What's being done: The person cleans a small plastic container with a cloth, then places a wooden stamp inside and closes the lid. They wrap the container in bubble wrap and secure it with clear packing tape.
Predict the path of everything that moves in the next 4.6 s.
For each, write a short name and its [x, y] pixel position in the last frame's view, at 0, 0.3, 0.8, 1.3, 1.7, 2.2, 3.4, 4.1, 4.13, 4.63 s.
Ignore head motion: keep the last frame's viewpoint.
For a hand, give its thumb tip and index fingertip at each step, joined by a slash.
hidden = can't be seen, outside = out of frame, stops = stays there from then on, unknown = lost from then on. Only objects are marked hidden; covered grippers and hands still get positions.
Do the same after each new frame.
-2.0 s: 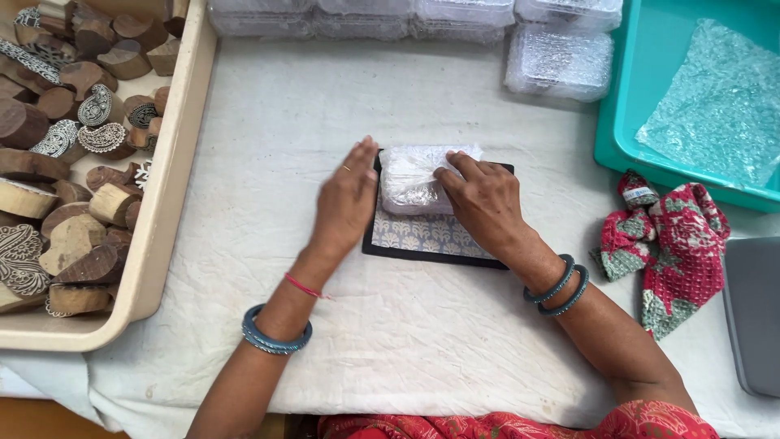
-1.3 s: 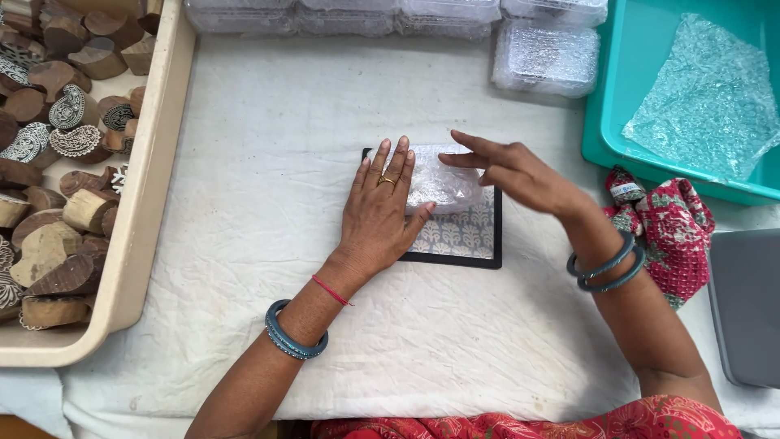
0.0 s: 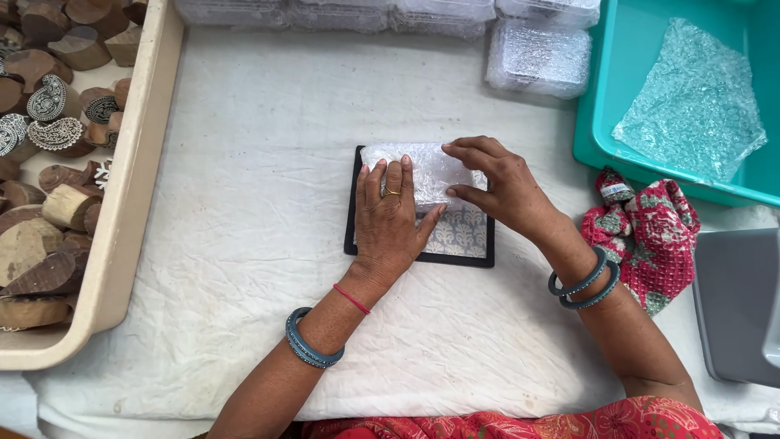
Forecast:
left hand: [443, 206]/[403, 160] [442, 206]/[404, 159] [438, 212]/[410, 161] [446, 227]/[429, 165] [452, 233]/[437, 170] [453, 234]/[434, 170] [454, 237]/[434, 177] [451, 246]/[435, 190] [450, 246]/[434, 189] [442, 243]/[427, 185]
right hand: [447, 194]/[439, 154] [446, 178]/[444, 167] [435, 198]/[433, 164] [435, 193]/[431, 169] [448, 174]/[432, 166] [439, 178]/[426, 168] [396, 154]/[410, 143] outside outside outside

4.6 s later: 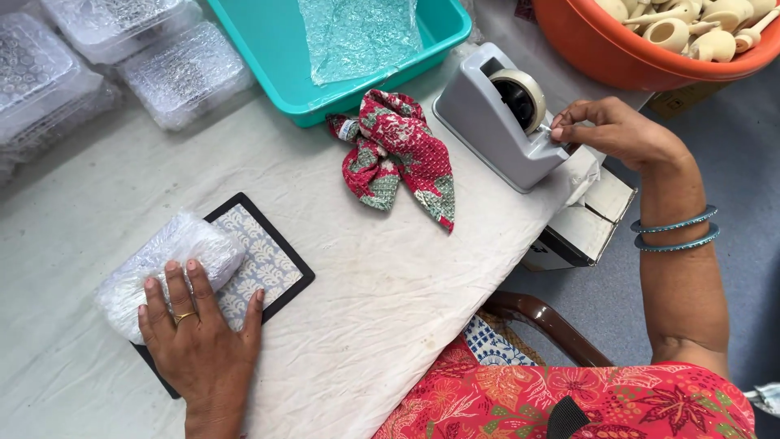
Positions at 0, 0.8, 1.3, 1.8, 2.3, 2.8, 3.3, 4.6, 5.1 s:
bubble-wrapped plastic container: [172, 276] [166, 275] [172, 276] [179, 274] [177, 282] [191, 270] [188, 273] [181, 276] [170, 283]
strip of clear tape: [545, 128] [575, 142] [576, 161] [399, 208] [152, 273] [182, 254] hidden hidden hidden
left hand: [257, 295]/[191, 265] [252, 296]/[186, 266] [257, 293]/[193, 265] [267, 290]/[201, 262] [268, 291]/[204, 262] [272, 289]/[211, 259] [274, 290]/[214, 259] [268, 302]/[205, 267] [259, 301]/[199, 273]
right hand: [559, 133]/[553, 134] [591, 149]/[588, 153] [583, 166]/[581, 168] unknown

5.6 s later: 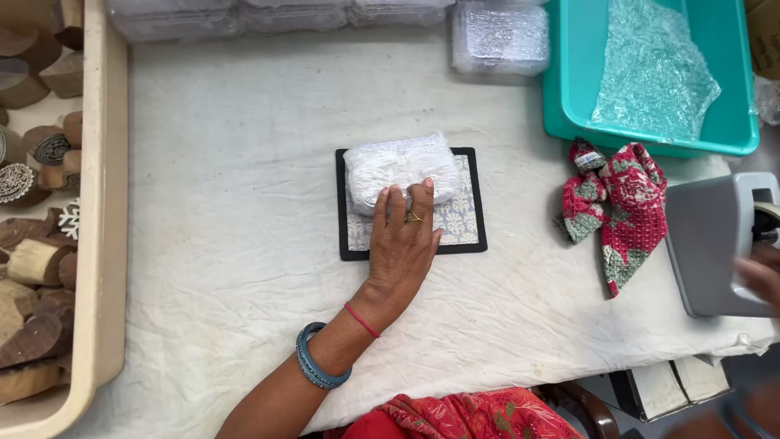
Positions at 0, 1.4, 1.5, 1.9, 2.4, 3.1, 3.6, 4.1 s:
bubble-wrapped plastic container: [400, 174] [398, 173] [401, 172] [398, 176] [394, 175] [399, 173] [405, 171] [422, 193]
left hand: [439, 232]/[426, 180] [447, 222]/[429, 171] [443, 220]/[418, 177] [415, 214]/[412, 188] [434, 218]/[409, 188] [435, 220]/[414, 191] [367, 165]/[343, 152] [379, 201]/[369, 183]
right hand: [741, 250]/[730, 247] [405, 170]/[408, 162] [405, 171]/[412, 163] [414, 176]/[420, 166] [415, 174]/[421, 166] [428, 177]/[446, 150] [446, 167]/[449, 155] [485, 222]/[470, 180]

